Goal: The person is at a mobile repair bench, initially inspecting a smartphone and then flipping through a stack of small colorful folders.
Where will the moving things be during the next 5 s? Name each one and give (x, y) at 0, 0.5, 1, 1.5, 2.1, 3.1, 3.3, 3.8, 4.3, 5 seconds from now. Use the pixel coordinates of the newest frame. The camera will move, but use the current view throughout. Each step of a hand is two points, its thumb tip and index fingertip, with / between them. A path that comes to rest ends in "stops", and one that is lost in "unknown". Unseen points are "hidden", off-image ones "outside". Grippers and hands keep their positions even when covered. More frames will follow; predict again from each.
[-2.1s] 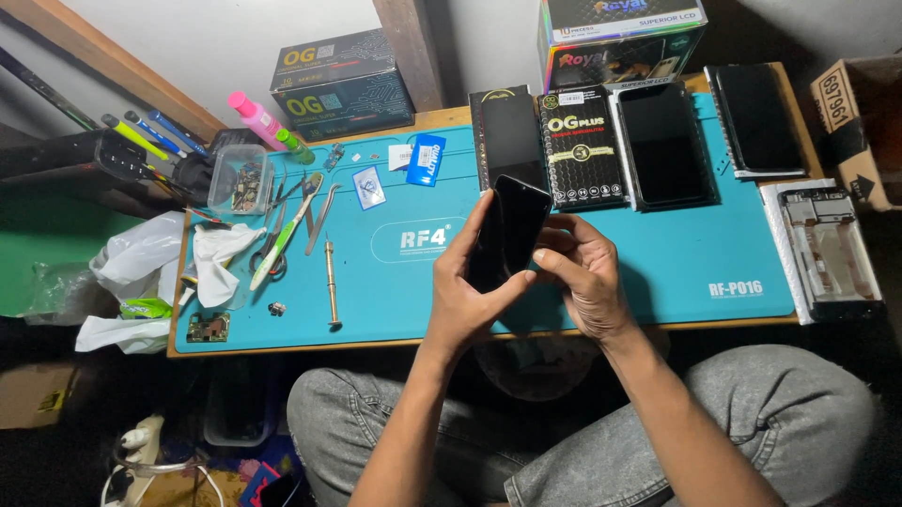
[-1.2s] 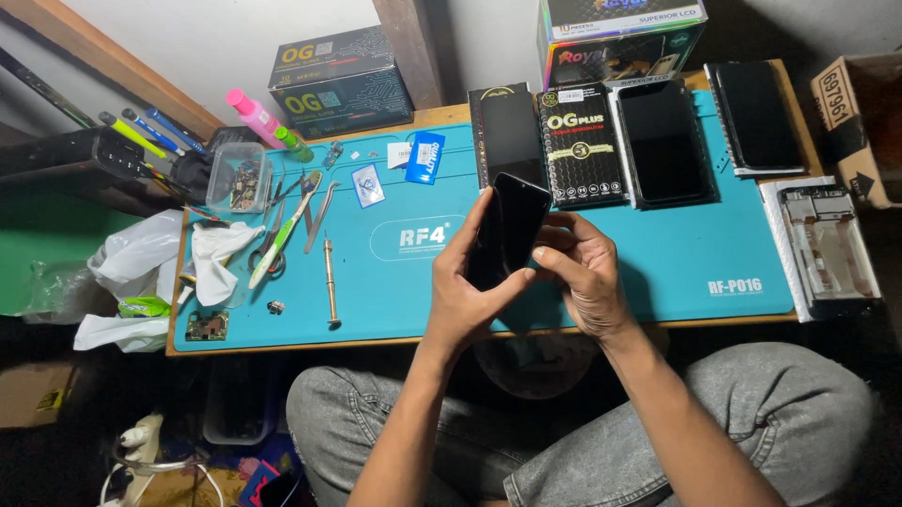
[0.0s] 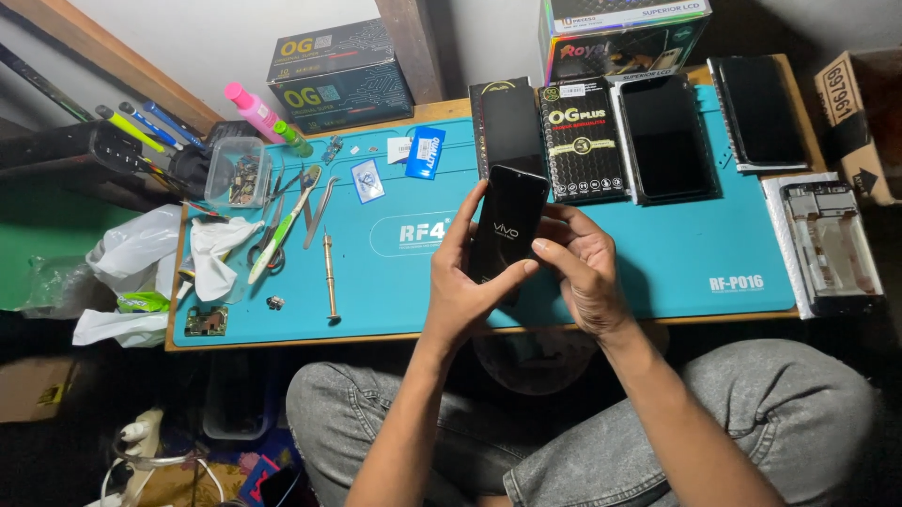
black Vivo smartphone without back cover: (507, 228) (514, 226) (522, 223) (513, 239) (546, 246) (533, 246) (526, 244) (543, 260) (550, 263) (553, 252)
left hand: (534, 265)/(481, 181) (495, 240)/(490, 209) (575, 298)/(547, 228) (642, 309)/(577, 204) (502, 228)/(472, 187) (527, 281)/(523, 247) (522, 275)/(511, 238) (538, 287)/(531, 251) (544, 291)/(539, 254) (525, 282)/(546, 260)
right hand: (531, 239)/(534, 204) (550, 223)/(531, 190) (571, 222)/(534, 220) (595, 228)/(550, 223) (643, 205)/(546, 199) (539, 263)/(585, 177) (539, 262)/(575, 193) (574, 241)/(570, 211) (577, 239)/(571, 220) (576, 251)/(559, 226)

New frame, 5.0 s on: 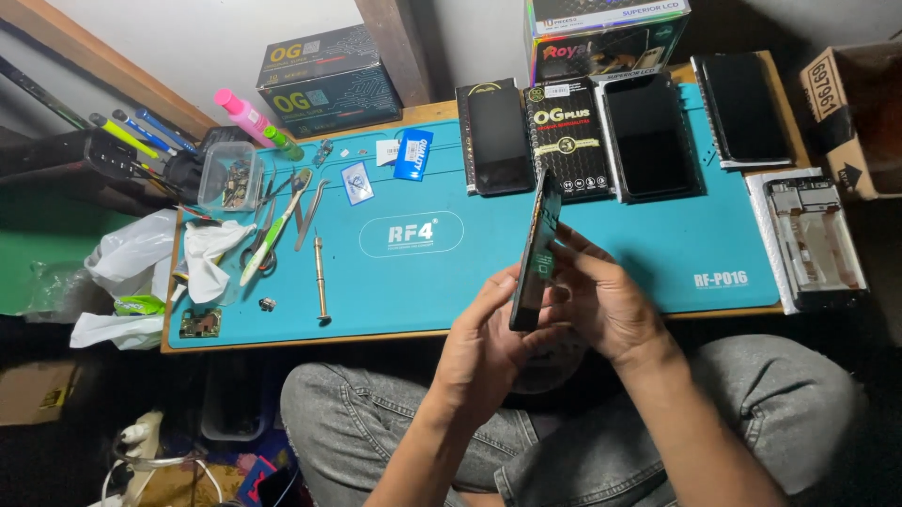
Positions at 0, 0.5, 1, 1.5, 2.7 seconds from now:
black Vivo smartphone without back cover: (537, 252) (490, 253) (453, 262) (412, 266) (487, 265)
black OG Plus screen protector package: (568, 139) (568, 139) (568, 144) (480, 266) (517, 264)
left hand: (508, 282)/(530, 261) (494, 291)/(494, 255) (451, 297)/(452, 264) (412, 298)/(405, 270) (465, 284)/(450, 265)
right hand: (560, 251)/(544, 227) (567, 222)/(562, 184) (580, 184)/(564, 165) (483, 323)/(479, 301) (521, 281)/(514, 241)

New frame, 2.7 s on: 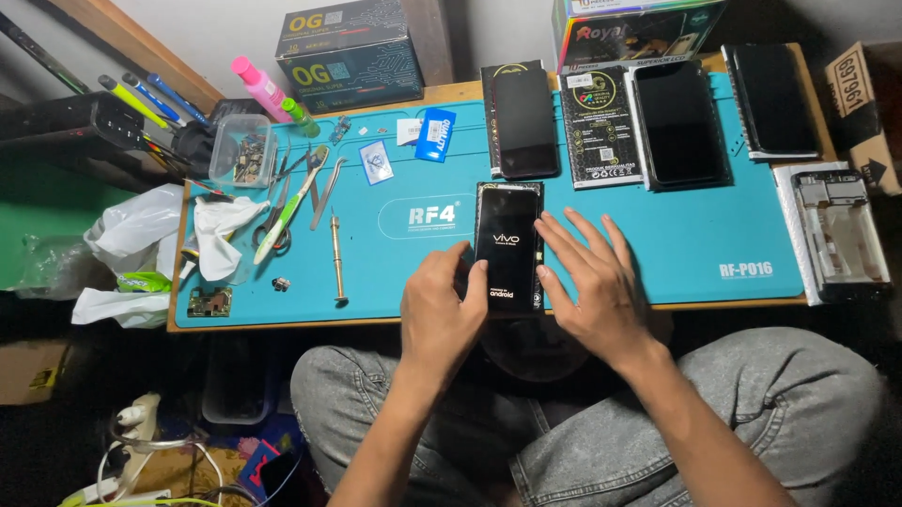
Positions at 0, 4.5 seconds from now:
left hand: (484, 268)/(468, 247) (675, 295)/(676, 269)
right hand: (540, 266)/(535, 224) outside

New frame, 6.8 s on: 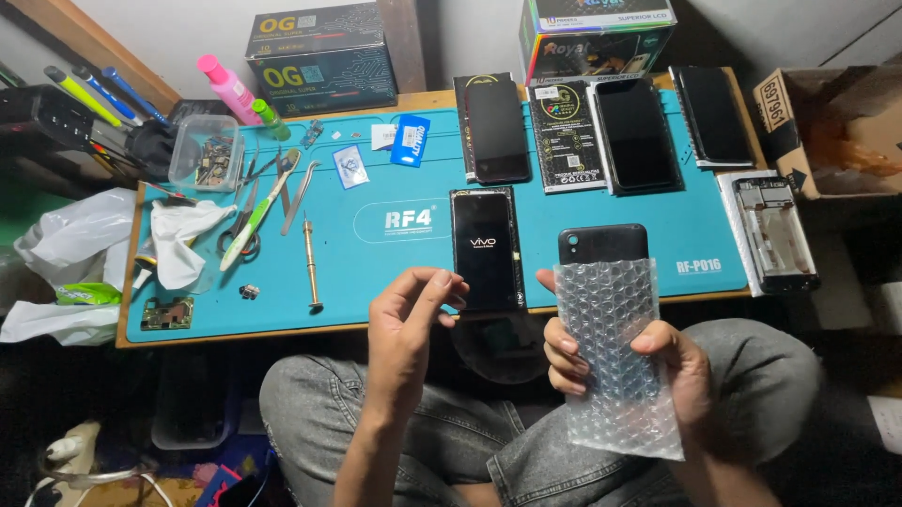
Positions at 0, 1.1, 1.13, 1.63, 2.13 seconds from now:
black phone housing in bubble wrap sleeve: (615, 338) (564, 357) (565, 355) (566, 354) (588, 313)
left hand: (444, 279)/(462, 285) (550, 363)/(541, 328) (553, 366)/(544, 329) (528, 328)/(490, 272) (552, 322)/(549, 275)
right hand: (637, 339)/(541, 271) (600, 314)/(545, 305) (602, 311)/(543, 298) (560, 342)/(531, 332) (547, 351)/(593, 257)

